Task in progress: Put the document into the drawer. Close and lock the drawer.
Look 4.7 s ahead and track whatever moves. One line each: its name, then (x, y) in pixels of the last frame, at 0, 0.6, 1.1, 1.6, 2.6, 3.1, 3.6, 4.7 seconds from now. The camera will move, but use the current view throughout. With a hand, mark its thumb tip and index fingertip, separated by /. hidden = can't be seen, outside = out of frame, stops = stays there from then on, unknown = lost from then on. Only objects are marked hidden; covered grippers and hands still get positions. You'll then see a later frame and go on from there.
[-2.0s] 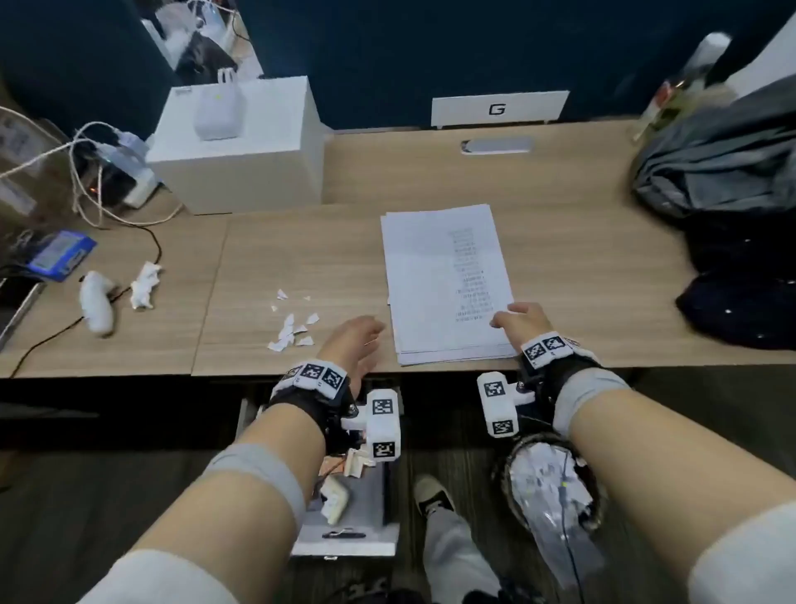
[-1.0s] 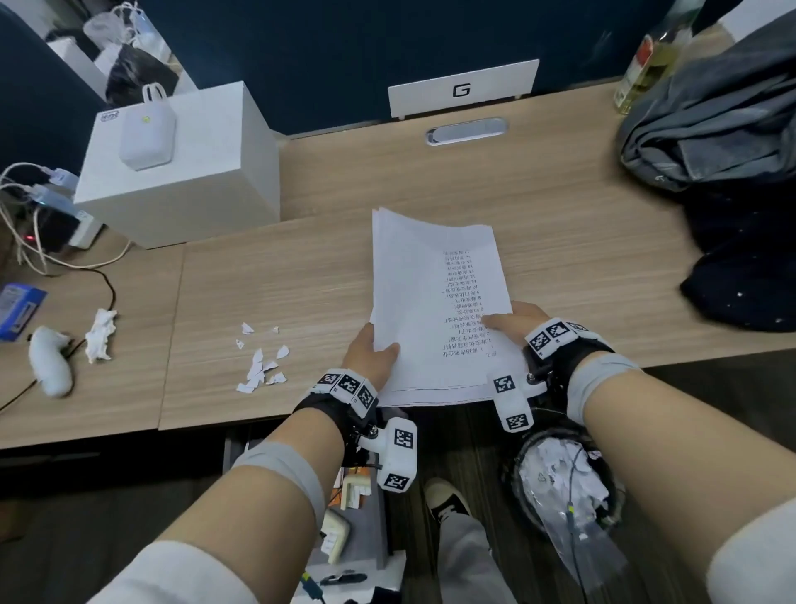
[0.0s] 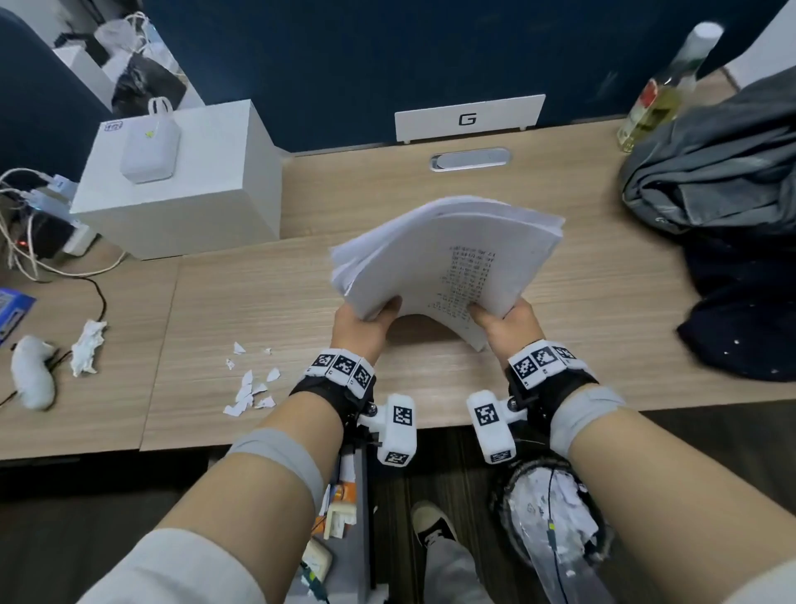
stack of printed white sheets: (445, 265) (432, 316) (415, 403) (431, 304) (389, 267) (389, 267) hidden hidden
white cabinet drawer: (338, 536) (338, 536) (338, 536) (338, 536) (375, 335) (382, 290) (378, 269) (412, 141)
small metal drawer key: hidden hidden hidden hidden hidden (412, 317) (412, 317) (481, 145)
left hand: (401, 301)/(390, 295) (398, 339)/(387, 321) (381, 406)/(369, 397) (381, 308)/(377, 303) (339, 338)/(336, 352) (356, 321)/(347, 304) (354, 283)/(345, 271) (373, 178)/(375, 159)
right hand: (469, 307)/(473, 298) (481, 351)/(486, 324) (472, 412)/(462, 402) (480, 318)/(475, 310) (441, 359)/(431, 377) (425, 331)/(423, 330) (420, 305)/(427, 295) (467, 154)/(465, 157)

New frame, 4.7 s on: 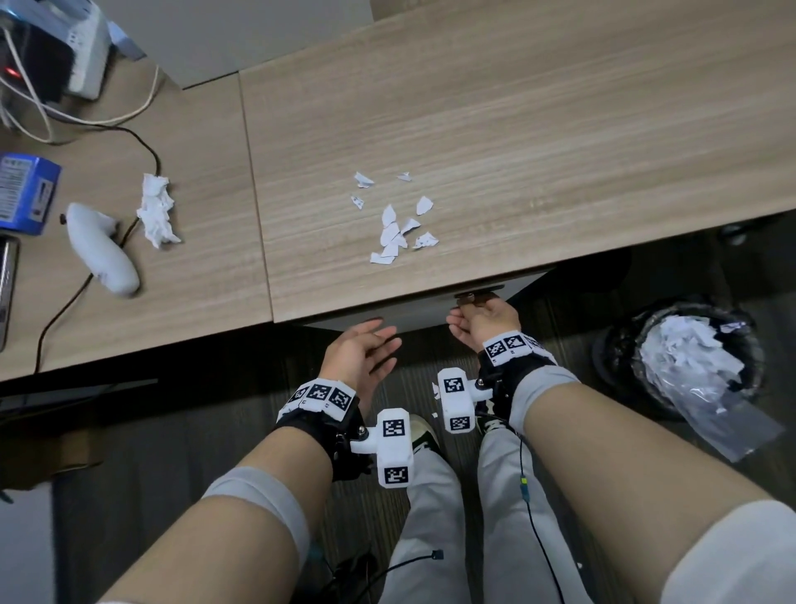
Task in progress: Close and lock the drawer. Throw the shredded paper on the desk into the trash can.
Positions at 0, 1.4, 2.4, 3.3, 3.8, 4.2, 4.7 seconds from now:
small metal drawer key: (470, 299) (451, 306) stops
larger bunch of white paper scraps: (397, 229) (397, 229) (426, 346) (457, 385) (761, 497) outside (782, 499)
left hand: (384, 341)/(384, 322) (392, 324)/(401, 325) (417, 357)/(409, 288) (446, 383)/(450, 359) (673, 453)/(659, 449) (688, 471)/(687, 474) (667, 457)/(672, 463)
right hand: (459, 305)/(458, 308) (438, 324)/(436, 329) (439, 352)/(447, 306) (460, 373)/(459, 360) (694, 461)/(679, 453) (730, 497)/(734, 496) (731, 491)/(727, 486)

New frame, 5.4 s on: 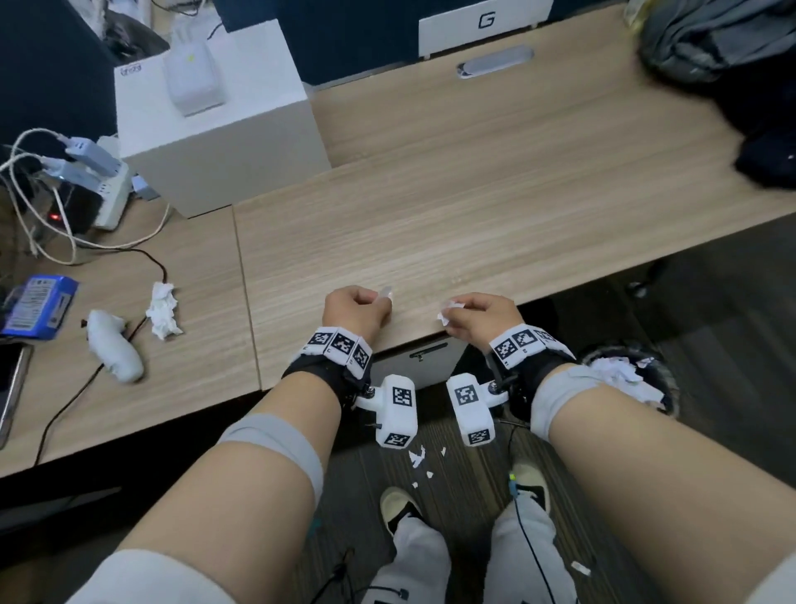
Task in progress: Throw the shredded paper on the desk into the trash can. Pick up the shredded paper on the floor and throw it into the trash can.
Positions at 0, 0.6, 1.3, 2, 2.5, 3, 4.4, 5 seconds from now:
larger bunch of white paper scraps: (417, 305) (352, 346) (351, 344) hidden hidden hidden hidden hidden
smaller bunch of white paper scraps: (419, 461) (419, 461) (419, 461) (419, 461) (419, 461) (419, 461) outside hidden
left hand: (389, 300)/(383, 305) (343, 353)/(340, 356) (339, 351)/(339, 345) (344, 367)/(347, 370) (332, 385)/(330, 381) (335, 382)/(330, 383) (768, 308)/(789, 299) unknown
right hand: (443, 316)/(446, 308) (371, 343)/(372, 338) (369, 335)/(368, 330) (378, 346)/(376, 347) (364, 362)/(363, 361) (373, 355)/(374, 355) outside unknown

